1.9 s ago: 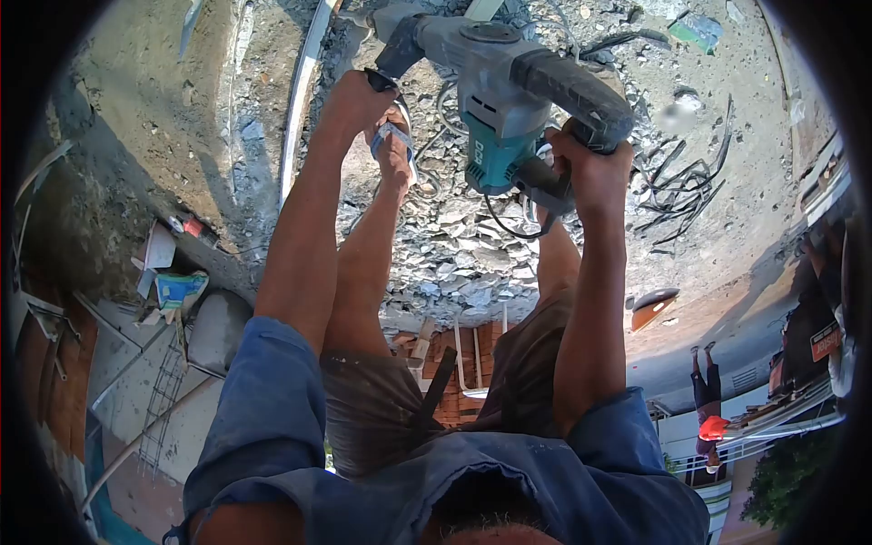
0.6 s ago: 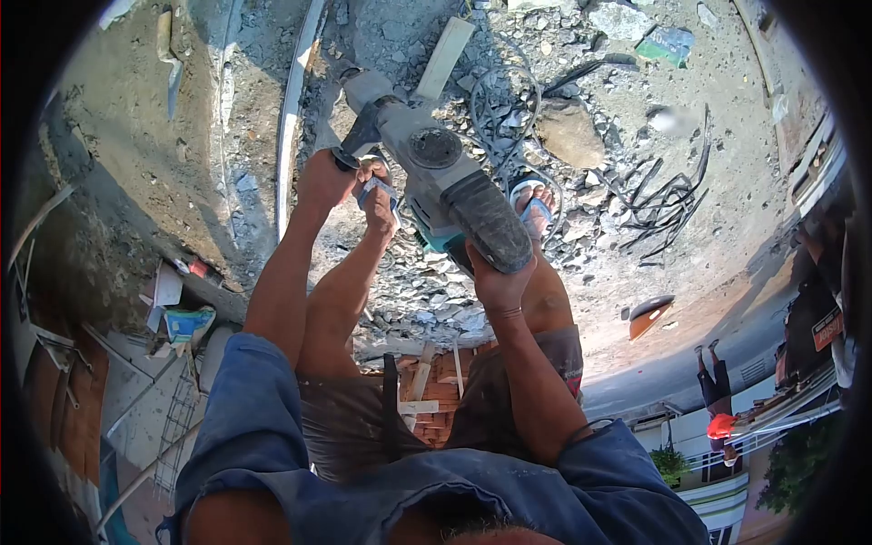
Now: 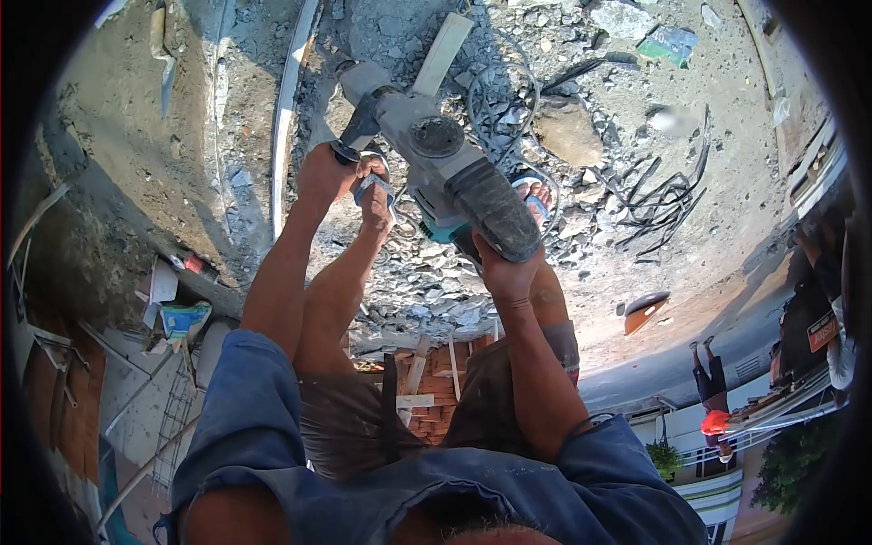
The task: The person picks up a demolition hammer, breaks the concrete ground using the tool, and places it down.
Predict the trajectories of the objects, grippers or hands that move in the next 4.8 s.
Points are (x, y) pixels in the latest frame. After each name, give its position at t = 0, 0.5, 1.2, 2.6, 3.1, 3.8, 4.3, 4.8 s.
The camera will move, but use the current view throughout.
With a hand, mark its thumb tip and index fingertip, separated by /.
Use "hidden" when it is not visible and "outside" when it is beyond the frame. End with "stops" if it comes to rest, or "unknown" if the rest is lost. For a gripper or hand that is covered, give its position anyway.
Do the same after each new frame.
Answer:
gray and teal demolition hammer: (440, 159) (480, 91) (447, 171) (432, 169) (437, 160) (445, 138) (444, 136) (441, 132)
left hand: (355, 153)/(340, 156) (373, 123)/(353, 132) (353, 159)/(337, 155) (356, 160)/(340, 156) (352, 150)/(339, 153) (354, 140)/(337, 139) (352, 134)/(333, 131) (350, 133)/(333, 131)
right hand: (471, 227)/(491, 205) (541, 139)/(550, 139) (471, 262)/(485, 243) (450, 241)/(470, 220) (459, 233)/(481, 213) (484, 213)/(499, 196) (484, 203)/(498, 186) (482, 198)/(499, 181)

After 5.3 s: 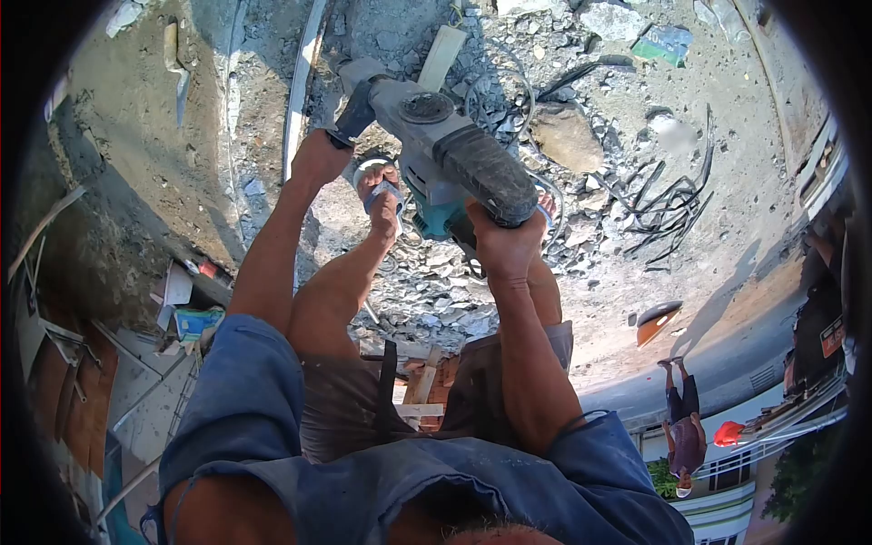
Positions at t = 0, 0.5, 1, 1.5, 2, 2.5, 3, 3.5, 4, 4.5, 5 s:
gray and teal demolition hammer: (435, 138) (421, 159) (426, 157) (424, 175) (480, 176) (426, 197) (427, 180) (417, 162) (418, 177) (423, 176) (420, 170)
left hand: (351, 141)/(335, 140) (337, 151)/(321, 148) (337, 152)/(325, 149) (343, 164)/(330, 157) (391, 181)/(379, 175) (351, 183)/(331, 186) (350, 175)/(338, 177) (338, 163)/(326, 163) (335, 169)/(323, 167) (334, 167)/(325, 164) (333, 160)/(323, 160)
right hand: (472, 198)/(485, 186) (442, 222)/(453, 215) (442, 225)/(449, 226) (442, 246)/(453, 240) (512, 257)/(518, 254) (435, 273)/(454, 258) (449, 249)/(467, 233) (436, 236)/(452, 219) (430, 251)/(449, 237) (436, 247)/(448, 236) (438, 237)/(449, 229)

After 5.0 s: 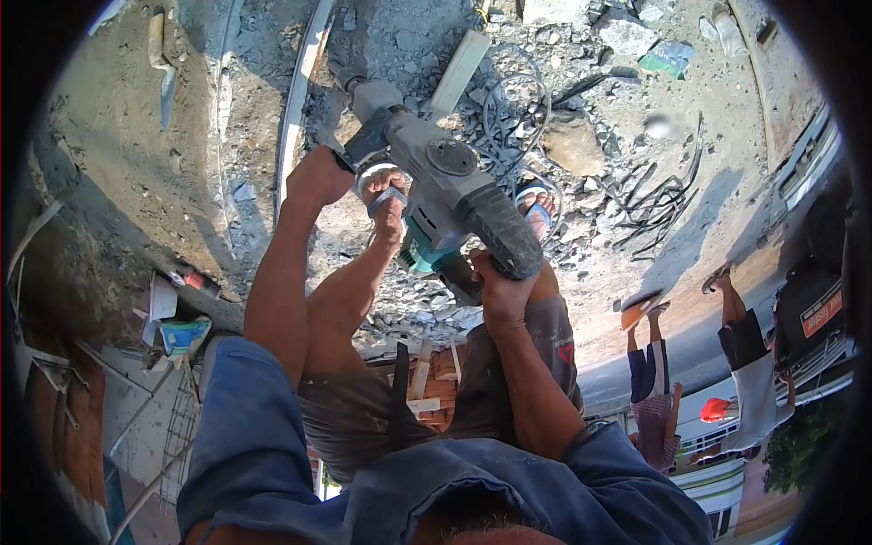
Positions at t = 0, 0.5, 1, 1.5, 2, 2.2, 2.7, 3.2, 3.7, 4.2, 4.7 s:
gray and teal demolition hammer: (448, 181) (451, 173) (454, 161) (452, 147) (489, 208) (474, 221) (415, 240) (399, 250) (395, 244) (420, 226) (435, 217)
left hand: (350, 167)/(336, 167) (351, 163)/(338, 162) (351, 159)/(338, 158) (343, 142)/(331, 141) (389, 198)/(369, 199) (379, 206)/(358, 209) (357, 212)/(343, 212) (344, 212)/(335, 211) (341, 206)/(332, 204) (345, 201)/(336, 203) (353, 200)/(336, 201)
right hand: (473, 251)/(482, 242) (478, 241)/(486, 233) (486, 231)/(495, 230) (487, 209)/(497, 210) (514, 291)/(528, 270) (504, 304)/(515, 282) (445, 329)/(460, 302) (420, 332)/(433, 307) (413, 322)/(421, 302) (439, 301)/(447, 288) (449, 290)/(465, 271)

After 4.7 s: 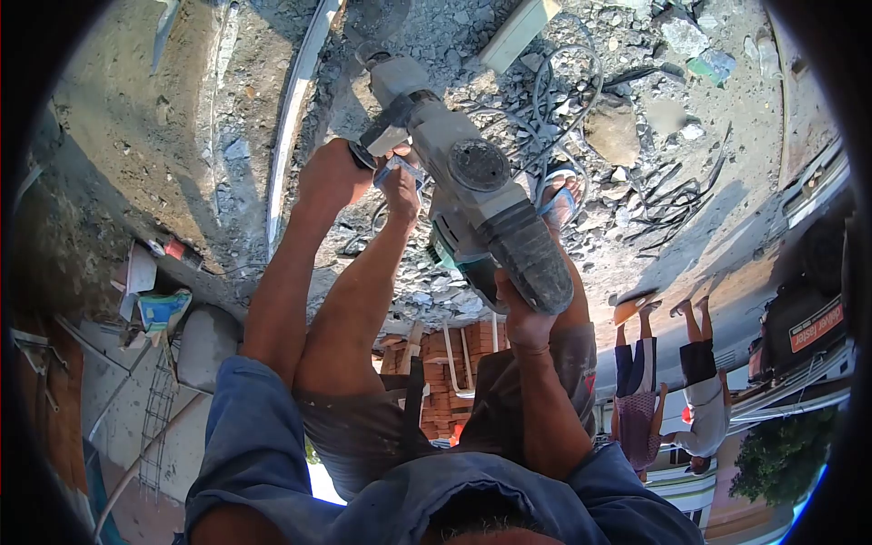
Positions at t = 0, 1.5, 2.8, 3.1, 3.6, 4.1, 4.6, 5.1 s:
gray and teal demolition hammer: (478, 187) (515, 191) (500, 160) (507, 152) (518, 141) (521, 133) stops
left hand: (376, 158)/(353, 159) (399, 165)/(375, 163) (389, 136)/(369, 136) (393, 131)/(371, 131) (394, 126)/(373, 126) (394, 122)/(375, 121) (383, 111)/(366, 112) (387, 108)/(369, 114)
right hand: (492, 275)/(511, 254) (551, 291)/(559, 265) (546, 245)/(556, 222) (549, 233)/(556, 213) (563, 218)/(570, 208) (571, 203)/(579, 195) (562, 184)/(574, 181) (561, 191)/(572, 191)

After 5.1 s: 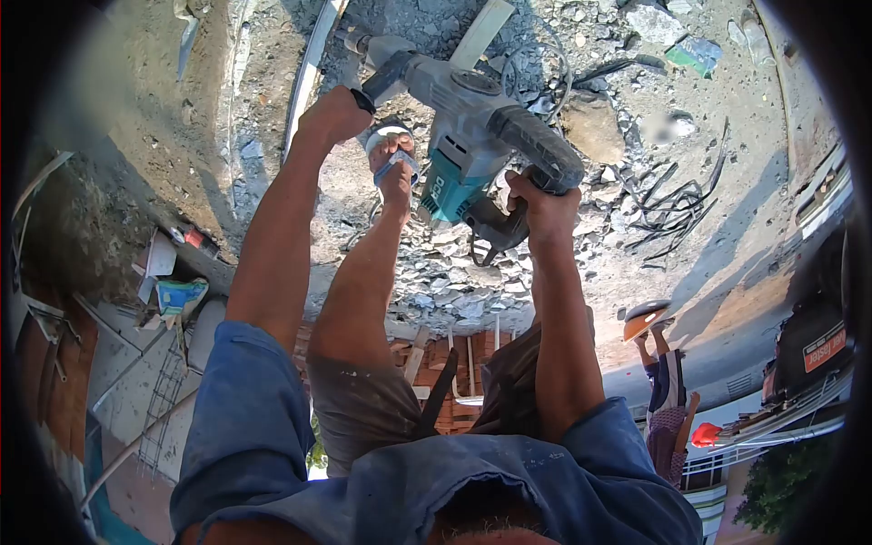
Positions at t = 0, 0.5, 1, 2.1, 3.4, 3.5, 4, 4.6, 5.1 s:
gray and teal demolition hammer: (471, 120) (467, 121) (478, 104) (481, 110) (486, 115) (443, 186) (495, 168) (460, 181) (446, 153)
left hand: (362, 111)/(350, 118) (358, 116)/(352, 109) (369, 106)/(357, 107) (362, 109)/(354, 103) (375, 134)/(359, 127) (355, 157)/(339, 147) (385, 165)/(367, 152) (372, 170)/(355, 167) (356, 155)/(340, 150)
right hand: (508, 174)/(520, 173) (508, 181)/(517, 180) (526, 162)/(536, 163) (534, 157)/(543, 155) (525, 182)/(538, 173) (475, 242)/(493, 228) (525, 245)/(537, 250) (487, 242)/(498, 225) (482, 211)/(493, 204)

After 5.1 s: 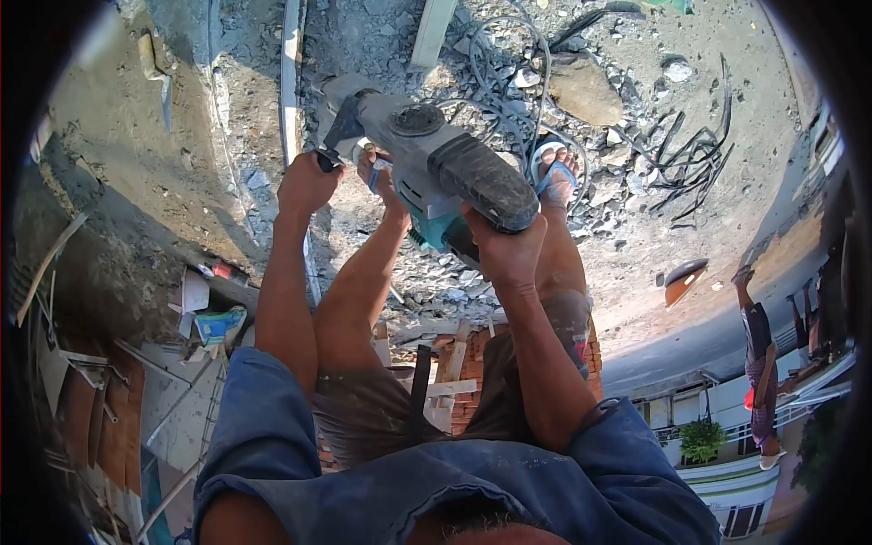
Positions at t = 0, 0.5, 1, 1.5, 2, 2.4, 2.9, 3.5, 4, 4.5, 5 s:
gray and teal demolition hammer: (426, 150) (451, 168) (449, 203) (417, 187) (414, 173) (470, 251) (307, 336) (233, 387) (197, 340) (89, 180) (179, 88)
left hand: (344, 169)/(330, 167) (355, 178)/(340, 174) (359, 204)/(344, 201) (339, 192)/(325, 189) (334, 186)/(324, 183) (359, 248)/(345, 240) (280, 341)/(273, 327) (271, 402)/(272, 404) (217, 361)/(216, 350) (96, 228)/(106, 202) (90, 134)/(106, 109)
right hand: (467, 202)/(480, 192) (492, 239)/(506, 236) (484, 286)/(496, 285) (441, 254)/(454, 241) (449, 245)/(459, 234) (515, 330)/(520, 327) (356, 438)/(364, 409) (200, 454)/(198, 428) (159, 452)/(171, 434) outside/(163, 507) outside/(387, 505)

